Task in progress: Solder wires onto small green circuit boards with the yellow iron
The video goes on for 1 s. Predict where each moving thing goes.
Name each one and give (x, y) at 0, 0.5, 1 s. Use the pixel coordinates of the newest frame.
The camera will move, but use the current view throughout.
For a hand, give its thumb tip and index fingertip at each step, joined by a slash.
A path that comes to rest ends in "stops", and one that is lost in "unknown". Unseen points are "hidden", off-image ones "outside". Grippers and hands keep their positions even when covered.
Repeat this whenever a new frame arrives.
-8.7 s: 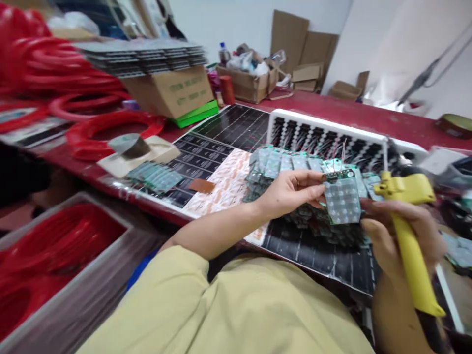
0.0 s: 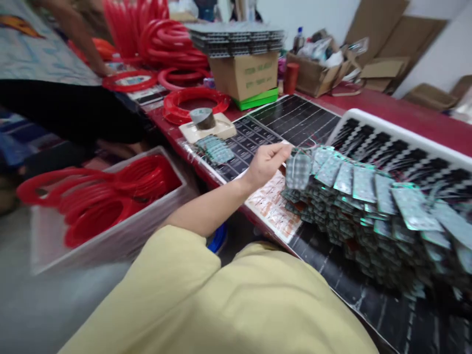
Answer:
small green circuit board with brown back: (298, 170) outside outside
left hand: (296, 142)/(288, 160) (469, 253)/outside outside

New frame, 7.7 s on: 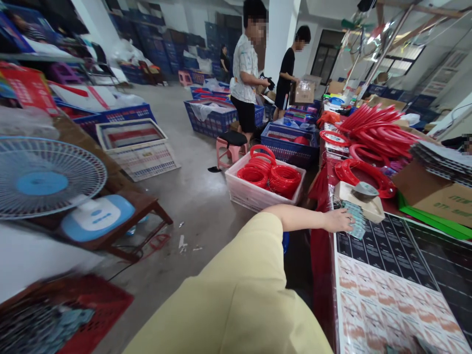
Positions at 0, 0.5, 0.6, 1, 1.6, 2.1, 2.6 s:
left hand: (345, 226)/(347, 231) (389, 219)/(390, 220) (413, 223)/(413, 225) unknown

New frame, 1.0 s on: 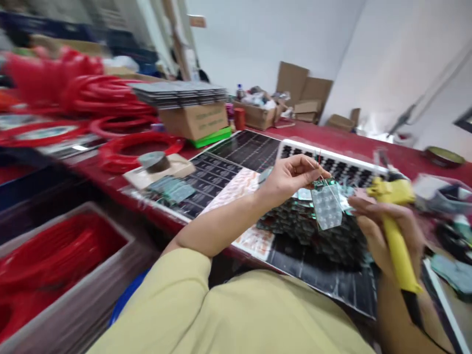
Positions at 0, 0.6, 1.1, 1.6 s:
yellow soldering iron: hidden (454, 275) (436, 266) (427, 258)
small green circuit board: (327, 206) (388, 229) (376, 227) (379, 224)
left hand: (331, 172)/(316, 174) (387, 205)/(386, 203) (383, 203)/(367, 204) (368, 229)/(380, 223)

